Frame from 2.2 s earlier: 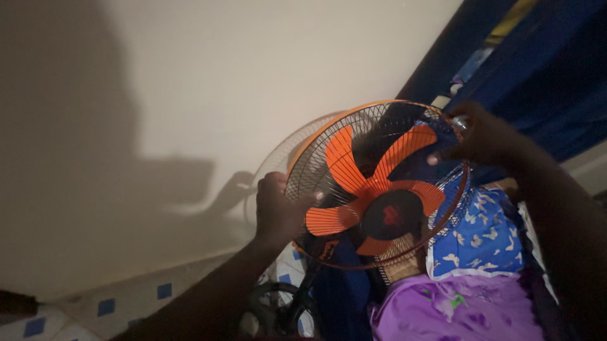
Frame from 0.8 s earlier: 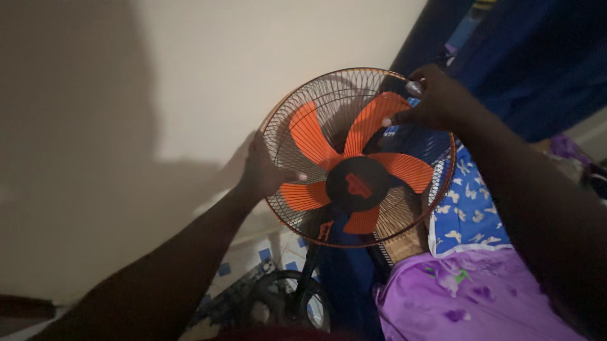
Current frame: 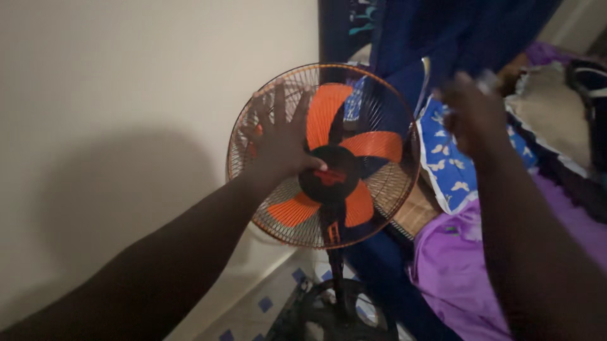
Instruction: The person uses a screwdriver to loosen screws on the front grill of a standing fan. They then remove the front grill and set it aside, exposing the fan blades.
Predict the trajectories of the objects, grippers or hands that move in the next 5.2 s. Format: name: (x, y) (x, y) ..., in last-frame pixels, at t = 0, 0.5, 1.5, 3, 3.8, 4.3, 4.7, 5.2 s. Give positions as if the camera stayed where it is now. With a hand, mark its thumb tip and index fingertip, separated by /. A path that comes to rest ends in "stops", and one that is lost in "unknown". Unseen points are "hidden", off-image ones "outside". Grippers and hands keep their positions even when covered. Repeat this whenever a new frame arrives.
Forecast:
round wire front fan grill: (326, 165) (326, 165) (318, 192) (326, 172) (329, 163) (328, 166) (328, 169) (328, 172)
small clear-handled screwdriver: (484, 85) (431, 207) (418, 185) hidden (431, 169) (433, 177) (431, 186) (429, 185)
left hand: (324, 169)/(309, 91) (321, 170)/(302, 89) (288, 174)/(246, 111) (313, 129)/(291, 64) (308, 130)/(291, 65) (310, 130)/(297, 65) (311, 135)/(301, 69) (311, 136)/(300, 71)
right hand: (446, 101)/(448, 88) (412, 226)/(407, 211) (404, 193)/(397, 191) (409, 193)/(404, 192) (409, 193)/(408, 181) (406, 200)/(409, 185) (400, 202)/(400, 187) (406, 211)/(408, 193)

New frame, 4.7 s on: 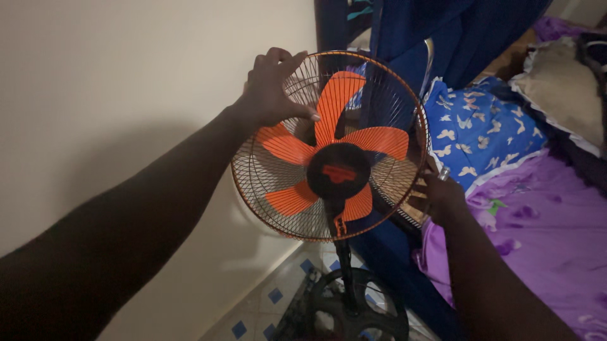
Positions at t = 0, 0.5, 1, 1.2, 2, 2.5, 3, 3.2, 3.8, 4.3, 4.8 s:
round wire front fan grill: (335, 159) (335, 162) (331, 162) (330, 160) (327, 160) (322, 156) stops
small clear-handled screwdriver: (444, 173) (442, 173) (438, 164) (435, 152) (430, 97) (421, 81) (453, 36) (479, 68) (444, 111) (433, 109) (425, 107)
left hand: (315, 124)/(303, 56) (314, 125)/(301, 58) (307, 126)/(290, 59) (307, 125)/(287, 59) (295, 127)/(273, 64) (287, 122)/(260, 63) stops
right hand: (411, 191)/(411, 175) (419, 200)/(420, 182) (423, 165)/(419, 166) (421, 159)/(427, 174) (416, 109)/(412, 105) (407, 93)/(400, 91) (423, 65)/(426, 70) (469, 48)/(453, 81) (437, 97)/(432, 104) (421, 99)/(422, 100) (412, 99)/(418, 95)

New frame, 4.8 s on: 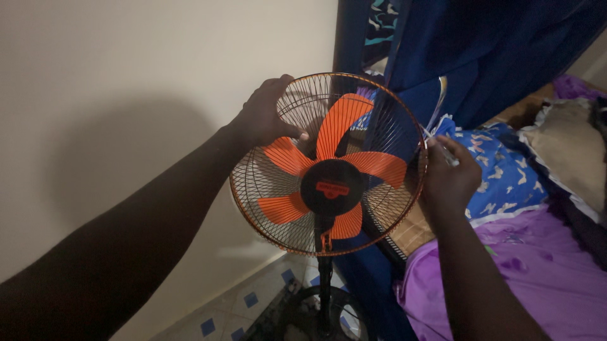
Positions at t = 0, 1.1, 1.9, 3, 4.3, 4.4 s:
small clear-handled screwdriver: (443, 150) (445, 150) (445, 153) (395, 87) (351, 66) (351, 67)
right hand: (432, 140)/(438, 137) (433, 146)/(442, 137) (440, 156)/(447, 150) (377, 102)/(393, 91) (348, 63)/(360, 61) (349, 62)/(359, 60)

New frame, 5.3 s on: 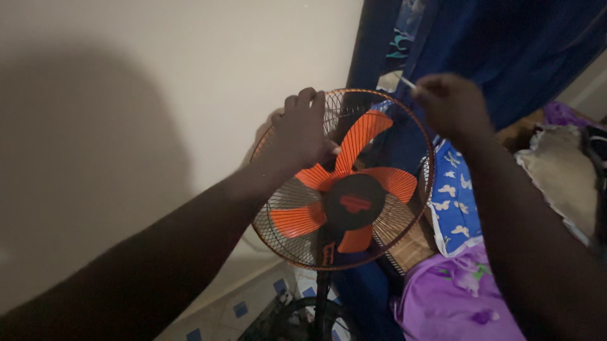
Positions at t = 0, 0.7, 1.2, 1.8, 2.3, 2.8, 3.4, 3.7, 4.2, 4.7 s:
small clear-handled screwdriver: (412, 85) (369, 77) (364, 82) (359, 85) (377, 73) (429, 133) (423, 189) (420, 194) (403, 95) (340, 80)
left hand: (337, 152)/(320, 94) (343, 153)/(329, 91) (345, 154)/(334, 89) (343, 148)/(324, 95) (334, 141)/(321, 100) (336, 140)/(318, 88) (339, 161)/(327, 97) (334, 185)/(337, 112) (335, 189)/(338, 118) (335, 196)/(335, 110)
right hand: (415, 92)/(418, 91) (378, 70)/(380, 67) (367, 78)/(373, 71) (359, 84)/(366, 83) (379, 74)/(390, 69) (427, 140)/(431, 144) (417, 193)/(416, 196) (413, 200)/(412, 203) (402, 105)/(406, 103) (349, 85)/(353, 85)

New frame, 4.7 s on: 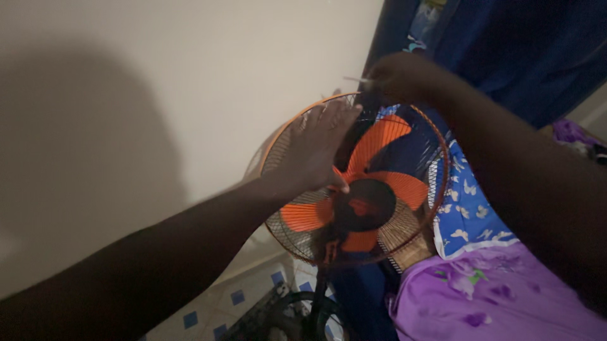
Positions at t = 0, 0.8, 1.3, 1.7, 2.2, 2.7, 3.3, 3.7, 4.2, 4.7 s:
round wire front fan grill: (360, 192) (346, 189) (344, 189) (344, 190) (345, 186) (352, 186) stops
small clear-handled screwdriver: (360, 81) (395, 92) (426, 104) (412, 108) (410, 102) (411, 96) (446, 127) (451, 146) (451, 145) (442, 137)
left hand: (349, 194)/(356, 108) (321, 190)/(332, 111) (318, 188)/(329, 116) (317, 189)/(331, 114) (325, 188)/(366, 101) (334, 187)/(371, 100) (335, 186)/(367, 100) (331, 187)/(356, 110) (328, 189)/(346, 101) (330, 189)/(349, 102)
right hand: (369, 86)/(372, 87) (403, 99)/(404, 95) (440, 100)/(434, 98) (429, 101)/(420, 102) (419, 113)/(414, 106) (424, 98)/(427, 97) (455, 131)/(451, 138) (460, 149)/(453, 150) (462, 145)/(452, 147) (453, 141)/(446, 139)

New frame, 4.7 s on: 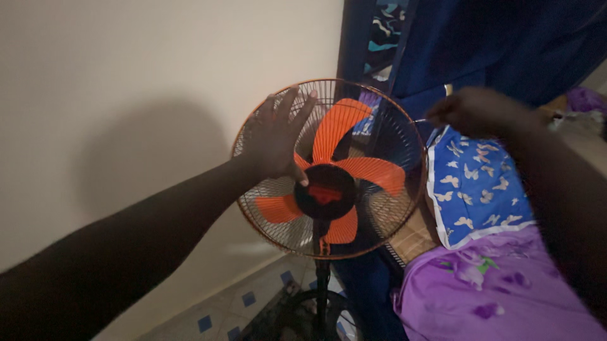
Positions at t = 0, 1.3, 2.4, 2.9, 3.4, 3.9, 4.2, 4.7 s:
small clear-handled screwdriver: (423, 120) (418, 121) hidden (448, 172) (447, 169) (456, 159) (436, 143) (438, 145)
left hand: (305, 187)/(312, 97) (309, 185)/(324, 106) (315, 180)/(322, 96) (313, 185)/(315, 96) (313, 188)/(312, 101) (308, 190)/(306, 101) stops
right hand: (434, 123)/(429, 121) (409, 117)/(407, 118) (435, 149)/(426, 157) (431, 159)/(423, 161) (428, 156)/(424, 159) (451, 170)/(445, 166) (448, 145)/(440, 149) (444, 144)/(440, 145)

